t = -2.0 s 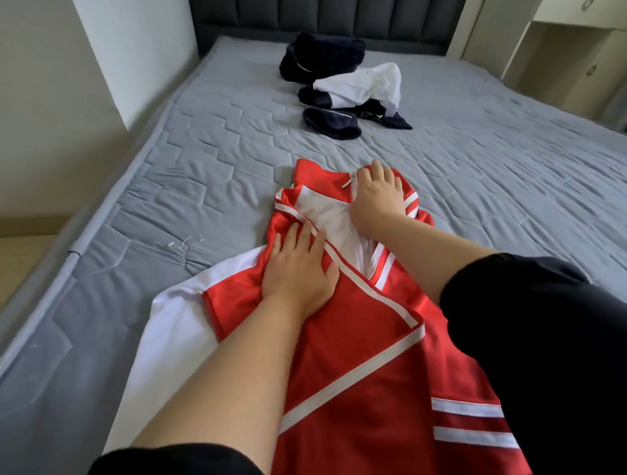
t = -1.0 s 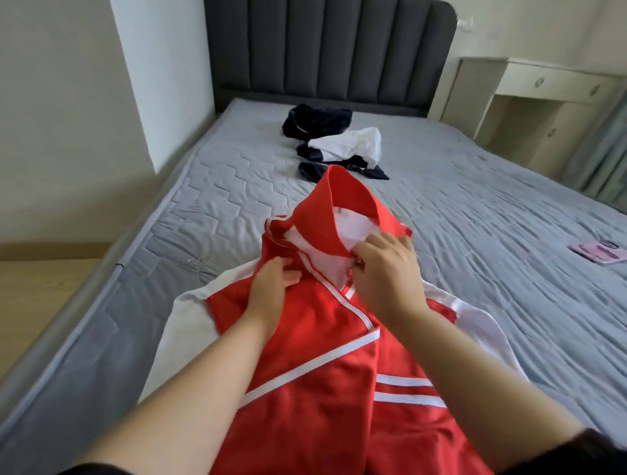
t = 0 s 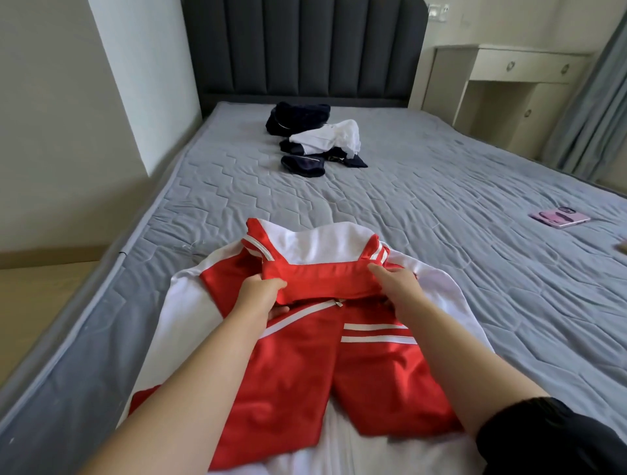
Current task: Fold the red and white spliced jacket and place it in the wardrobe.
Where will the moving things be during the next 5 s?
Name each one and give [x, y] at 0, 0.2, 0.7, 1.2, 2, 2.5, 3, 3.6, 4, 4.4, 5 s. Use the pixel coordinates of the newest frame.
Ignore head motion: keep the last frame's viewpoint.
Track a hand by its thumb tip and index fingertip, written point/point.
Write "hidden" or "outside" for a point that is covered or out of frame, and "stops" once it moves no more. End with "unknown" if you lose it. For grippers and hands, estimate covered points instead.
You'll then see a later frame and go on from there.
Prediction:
red and white jacket: [323, 357] [319, 354] [320, 345] [318, 346] [324, 341] [319, 338] [323, 341] [319, 337] [321, 314] [327, 362] [328, 368]
left hand: [285, 283]/[284, 278] [275, 290]/[278, 284] [254, 231]/[261, 243] [237, 234]/[231, 253] [237, 228]/[230, 245] [301, 260]/[303, 235] [276, 252]/[269, 234] [253, 252]/[247, 246] [249, 195]/[241, 193] [220, 304]/[227, 300] [271, 345]/[276, 342]
right hand: [368, 266]/[368, 281] [380, 269]/[375, 280] [374, 239]/[372, 246] [362, 230]/[360, 253] [376, 225]/[371, 233] [319, 248]/[322, 234] [349, 249]/[359, 236] [366, 262]/[367, 256] [396, 215]/[392, 204] [409, 299]/[404, 290] [395, 331]/[378, 321]

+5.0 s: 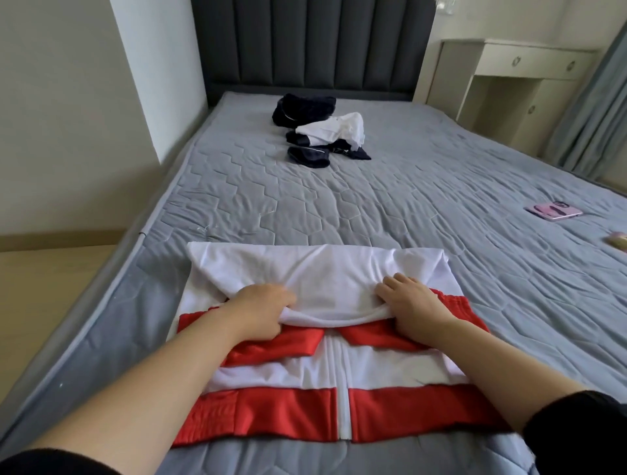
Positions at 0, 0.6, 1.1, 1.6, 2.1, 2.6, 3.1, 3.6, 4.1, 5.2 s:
left hand: [281, 317]/[285, 315] [299, 279]/[294, 252] [241, 273]/[227, 253] [207, 256]/[207, 267] [242, 259]/[234, 282] [250, 290]/[249, 275] [245, 262]/[232, 267] [242, 300]/[239, 296] [237, 304]/[239, 304] [288, 264]/[280, 241]
right hand: [393, 307]/[378, 299] [343, 280]/[346, 256] [401, 274]/[410, 267] [424, 260]/[426, 269] [422, 257]/[428, 267] [382, 284]/[396, 289] [382, 253]/[409, 224] [257, 278]/[263, 273] [267, 272]/[271, 265] [390, 262]/[395, 255]

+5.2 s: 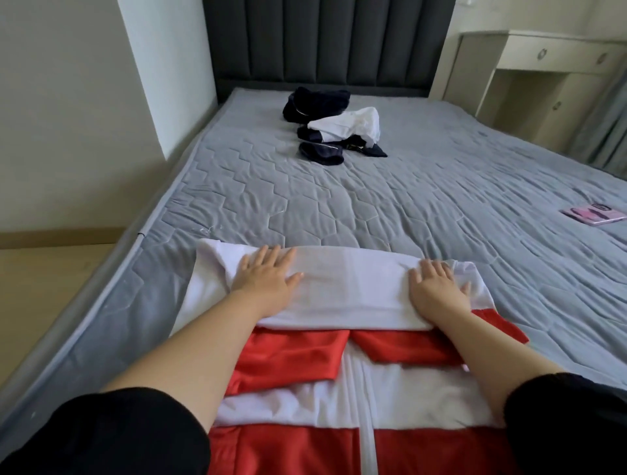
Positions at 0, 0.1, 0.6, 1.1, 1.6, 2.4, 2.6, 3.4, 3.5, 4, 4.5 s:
red and white jacket: [348, 353] [349, 351] [349, 350] [336, 277] [340, 305] [335, 301] [332, 303] [328, 305] [328, 305] [328, 306] [340, 309]
left hand: [299, 271]/[291, 245] [298, 269]/[287, 243] [272, 282]/[273, 259] [240, 228]/[254, 218] [254, 327]/[263, 328] [312, 322]/[335, 278] [314, 325]/[334, 283] [299, 325]/[334, 280] [299, 331]/[334, 287] [308, 295]/[306, 266] [235, 302]/[223, 270]
right hand: [414, 270]/[419, 262] [422, 274]/[427, 264] [388, 284]/[382, 260] [416, 240]/[411, 227] [466, 318]/[456, 309] [438, 302]/[427, 291] [460, 300]/[454, 304] [469, 294]/[435, 288] [446, 290]/[420, 279] [346, 289]/[346, 267] [414, 283]/[423, 267]

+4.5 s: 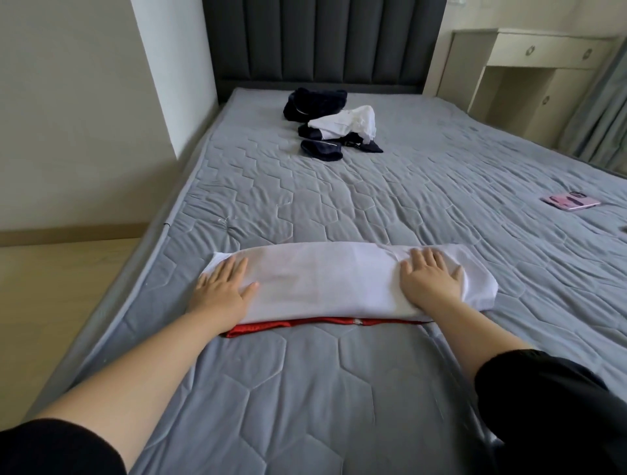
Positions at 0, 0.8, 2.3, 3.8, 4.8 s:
red and white jacket: [343, 284] [341, 277] [340, 297] [286, 277] [339, 285]
left hand: [254, 279]/[241, 253] [269, 297]/[285, 285] [305, 277]/[300, 253] [196, 216]/[190, 208] [349, 302]/[350, 267]
right hand: [406, 261]/[415, 248] [374, 315]/[359, 274] [425, 268]/[439, 255] [266, 240]/[256, 242] [356, 272]/[366, 277]

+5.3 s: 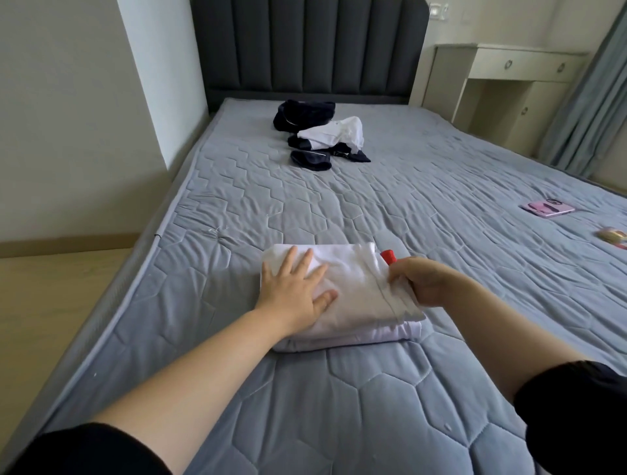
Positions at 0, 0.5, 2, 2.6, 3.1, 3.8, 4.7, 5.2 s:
red and white jacket: [338, 296] [339, 298] [329, 274] [276, 100] hidden hidden hidden hidden
left hand: [332, 289]/[325, 258] [342, 302]/[335, 266] [290, 267]/[291, 265] [225, 51]/[215, 70] unknown
right hand: [386, 282]/[379, 280] [380, 285]/[384, 289] [370, 275]/[371, 269] [344, 76]/[341, 79] outside unknown

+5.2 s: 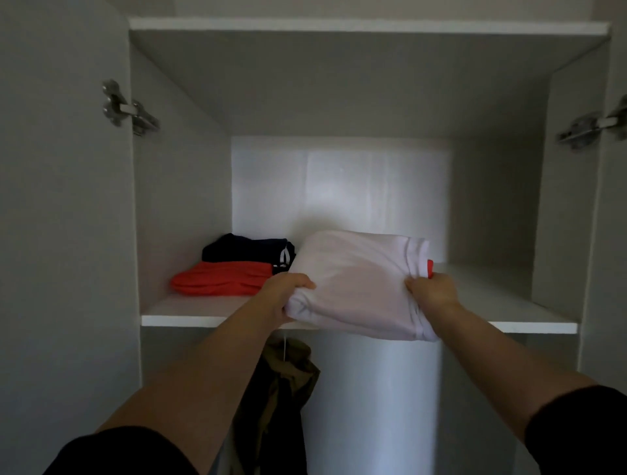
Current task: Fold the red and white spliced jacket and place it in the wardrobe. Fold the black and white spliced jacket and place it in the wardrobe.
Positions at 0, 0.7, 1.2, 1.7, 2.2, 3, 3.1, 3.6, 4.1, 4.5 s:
red and white jacket: [361, 285] [339, 252] [331, 249] [332, 249] [328, 263] [328, 263] [328, 263] hidden hidden hidden
left hand: [314, 290]/[314, 288] [331, 256]/[324, 248] [324, 257]/[316, 245] [323, 253]/[316, 244] [329, 239]/[325, 211] unknown
right hand: [411, 283]/[409, 283] [361, 250]/[366, 248] [344, 229]/[345, 226] [334, 237]/[338, 239] [357, 235]/[361, 220] unknown

